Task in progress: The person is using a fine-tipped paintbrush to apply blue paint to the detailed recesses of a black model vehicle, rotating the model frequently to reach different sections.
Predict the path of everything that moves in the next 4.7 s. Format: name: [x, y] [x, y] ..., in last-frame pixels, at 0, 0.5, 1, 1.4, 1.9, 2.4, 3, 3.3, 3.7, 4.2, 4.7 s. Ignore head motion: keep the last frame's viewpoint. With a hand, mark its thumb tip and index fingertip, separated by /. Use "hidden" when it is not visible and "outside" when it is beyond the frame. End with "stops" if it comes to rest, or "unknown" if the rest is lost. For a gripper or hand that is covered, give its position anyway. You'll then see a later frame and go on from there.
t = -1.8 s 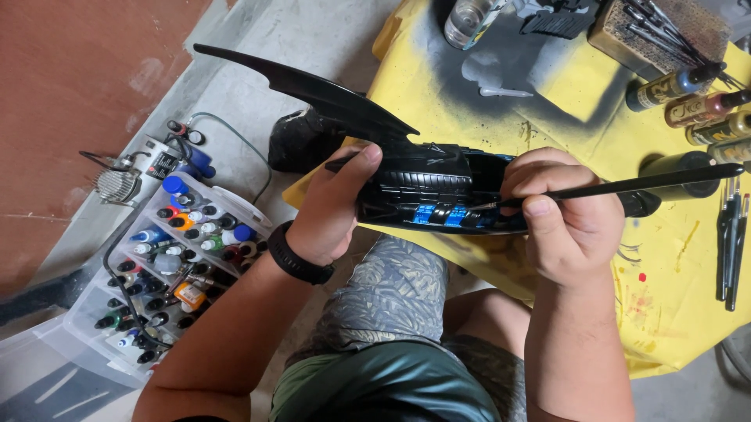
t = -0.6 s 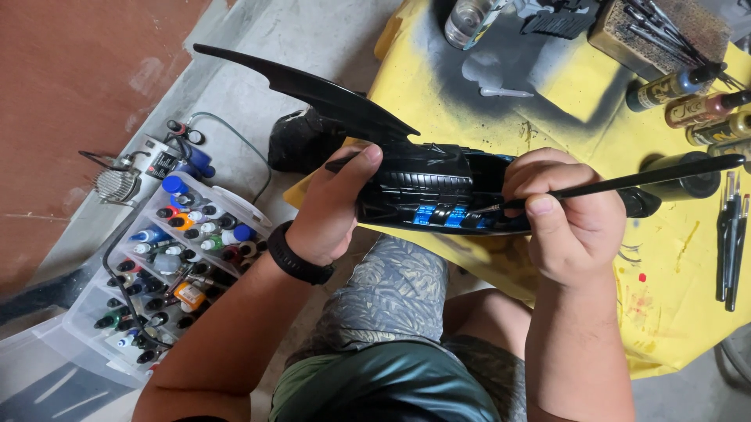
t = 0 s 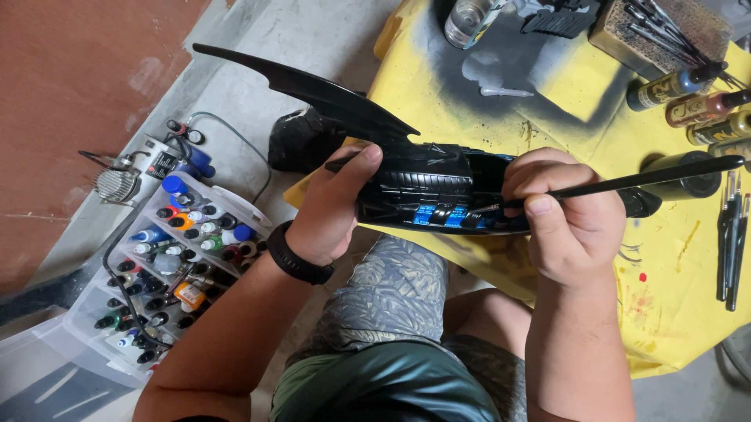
black model vehicle with blue details: [452, 188] [457, 191] [460, 183] [464, 188] [466, 193] [476, 190] stops
fine-tipped black paintbrush: [608, 185] [659, 175] [656, 192] [667, 252] [569, 327] [515, 330] [519, 328] [516, 329] stops
left hand: [374, 150]/[386, 153] [375, 156]/[391, 153] [383, 145]/[397, 138] [384, 164]/[397, 129] [380, 176]/[386, 165] [399, 181]/[391, 180] [399, 184]/[390, 177] [396, 186]/[389, 170] stops
right hand: [539, 198]/[524, 196] [620, 186]/[595, 179] [615, 198]/[593, 190] [658, 254]/[633, 241] [531, 312]/[547, 301] [471, 281]/[486, 285] [469, 267]/[481, 274] [463, 266]/[476, 271] stops

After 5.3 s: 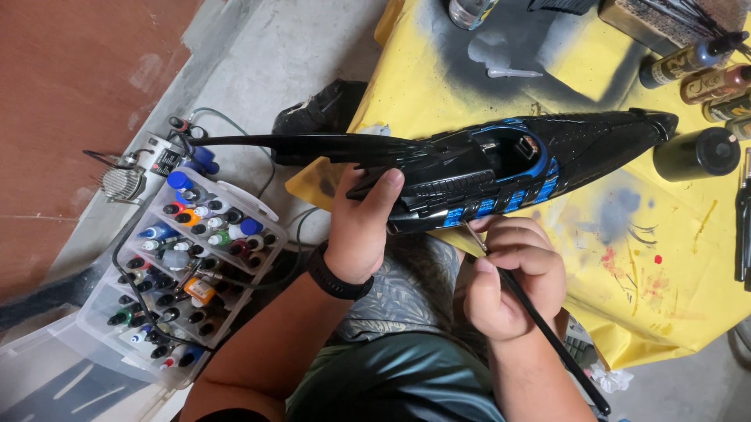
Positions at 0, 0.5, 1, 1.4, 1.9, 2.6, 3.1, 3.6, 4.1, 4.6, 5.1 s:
fine-tipped black paintbrush: [535, 316] [530, 320] [527, 317] [526, 316] [526, 315] [530, 318] outside outside outside [736, 229] [614, 251]
left hand: [405, 173]/[396, 151] [408, 182]/[392, 150] [411, 182]/[391, 146] [408, 184]/[387, 148] [409, 183]/[391, 148] [408, 184]/[389, 151] [389, 185]/[393, 161] [381, 181]/[380, 157] [392, 179]/[389, 155] [395, 182]/[390, 151] [399, 184]/[389, 147]
right hand: [482, 255]/[495, 259] [482, 255]/[495, 261] [480, 251]/[494, 256] [479, 249]/[491, 255] [480, 249]/[491, 255] [482, 250]/[492, 258] outside outside outside [671, 225]/[653, 208] [544, 235]/[533, 226]

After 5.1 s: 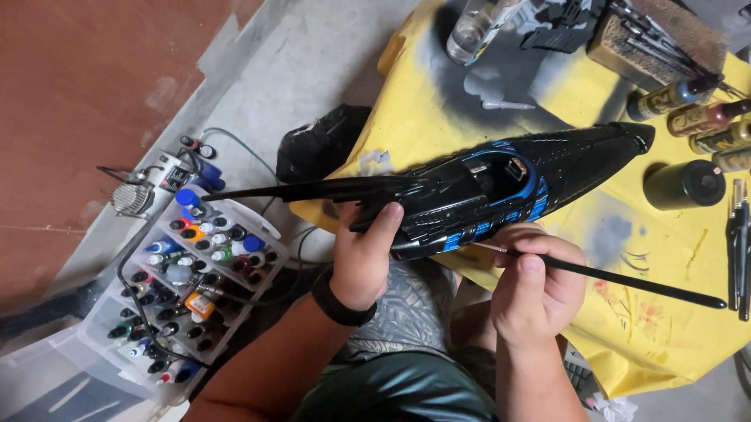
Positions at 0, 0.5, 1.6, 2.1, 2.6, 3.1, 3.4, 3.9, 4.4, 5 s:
fine-tipped black paintbrush: [598, 274] [585, 274] [581, 272] [582, 273] [584, 272] [589, 270] [595, 270] [574, 287] [573, 286] [593, 300]
left hand: [396, 206]/[387, 170] [402, 203]/[389, 170] [405, 202]/[386, 164] [406, 204]/[387, 168] [406, 203]/[388, 167] [403, 202]/[386, 168] [407, 201]/[389, 167] [404, 198]/[386, 160] [403, 200]/[386, 163] [409, 199]/[387, 165]
right hand: [532, 257]/[523, 249] [514, 250]/[506, 245] [510, 248]/[501, 244] [513, 246]/[504, 243] [515, 246]/[508, 243] [521, 249]/[511, 245] [529, 249]/[518, 248] [505, 254]/[498, 251] [505, 252]/[497, 248] [528, 267]/[517, 258]

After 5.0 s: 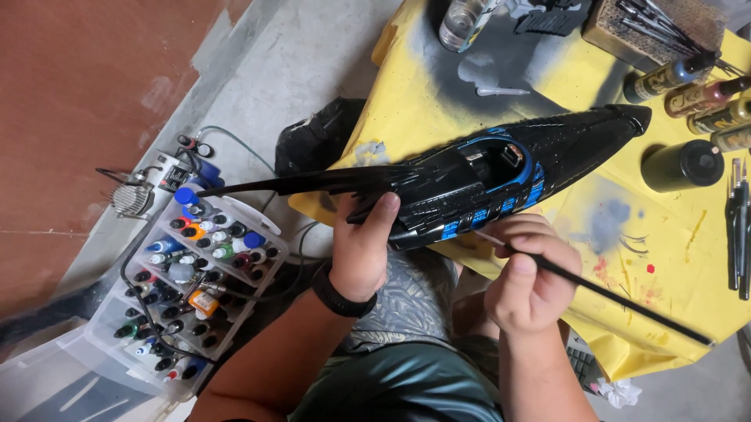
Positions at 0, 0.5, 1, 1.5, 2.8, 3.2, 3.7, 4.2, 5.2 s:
fine-tipped black paintbrush: [590, 285] [550, 316] [541, 319] [537, 317] [668, 314] [661, 311] [667, 311] [664, 307] [653, 300]
left hand: [406, 190]/[383, 157] [402, 192]/[388, 164] [398, 194]/[385, 166] [398, 196]/[384, 163] [386, 193]/[397, 174] [395, 204]/[399, 179] [385, 173]/[395, 162] [384, 171]/[395, 162] [384, 159]/[394, 167]
right hand: [525, 254]/[514, 246] [490, 268]/[489, 254] [481, 270]/[483, 255] [478, 268]/[480, 254] [625, 287]/[617, 277] [635, 277]/[638, 272] [641, 281]/[643, 275] [641, 277]/[639, 270] [628, 269]/[630, 260]

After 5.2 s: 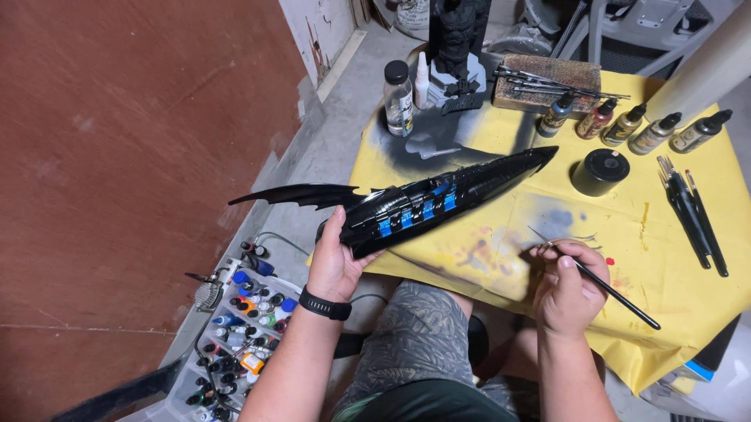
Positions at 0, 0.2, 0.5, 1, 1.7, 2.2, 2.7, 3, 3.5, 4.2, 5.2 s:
black model vehicle with blue details: [411, 205] [407, 210] [396, 213] [388, 228] [389, 228] [394, 228] [389, 238] [393, 248] [396, 253] [396, 251] [396, 286]
fine-tipped black paintbrush: [593, 277] [598, 276] [610, 273] [621, 277] [539, 250] [542, 252] [548, 257] [554, 259] [556, 261] [554, 261] [586, 289]
left hand: [339, 204]/[356, 212] [337, 210]/[353, 212] [323, 213]/[334, 200] [315, 224]/[333, 191] [319, 236]/[331, 188] [316, 235]/[329, 186] [315, 256]/[324, 199] [320, 278]/[321, 216] [316, 293]/[322, 225] [319, 287]/[320, 222] [303, 354]/[308, 277]
right hand: [562, 255]/[562, 248] [567, 256]/[568, 247] [582, 258]/[581, 252] [607, 258]/[607, 249] [496, 261]/[526, 223] [498, 267]/[526, 226] [501, 269]/[530, 233] [504, 271]/[535, 231] [504, 273]/[537, 232] [504, 272]/[536, 233] [529, 274]/[585, 264]

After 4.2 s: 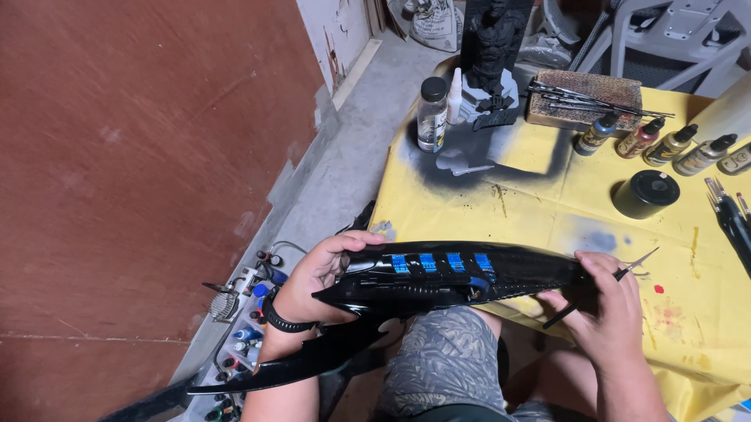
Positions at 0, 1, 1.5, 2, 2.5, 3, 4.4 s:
black model vehicle with blue details: [434, 275] [445, 319] [456, 260] [443, 242] [432, 245] [423, 247] [438, 215]
fine-tipped black paintbrush: [600, 288] [647, 325] [700, 282] [680, 202] [647, 213] [628, 216] outside
left hand: [360, 316]/[361, 247] [354, 396]/[362, 315] [346, 260]/[360, 228] [349, 241]/[384, 231] [340, 253]/[361, 235] [338, 259]/[359, 237] [369, 227]/[373, 204]
right hand: [543, 297]/[580, 258] [577, 304]/[650, 300] [629, 286]/[699, 241] [632, 209]/[666, 156] [594, 227]/[628, 177] [580, 230]/[610, 182] [744, 241]/outside

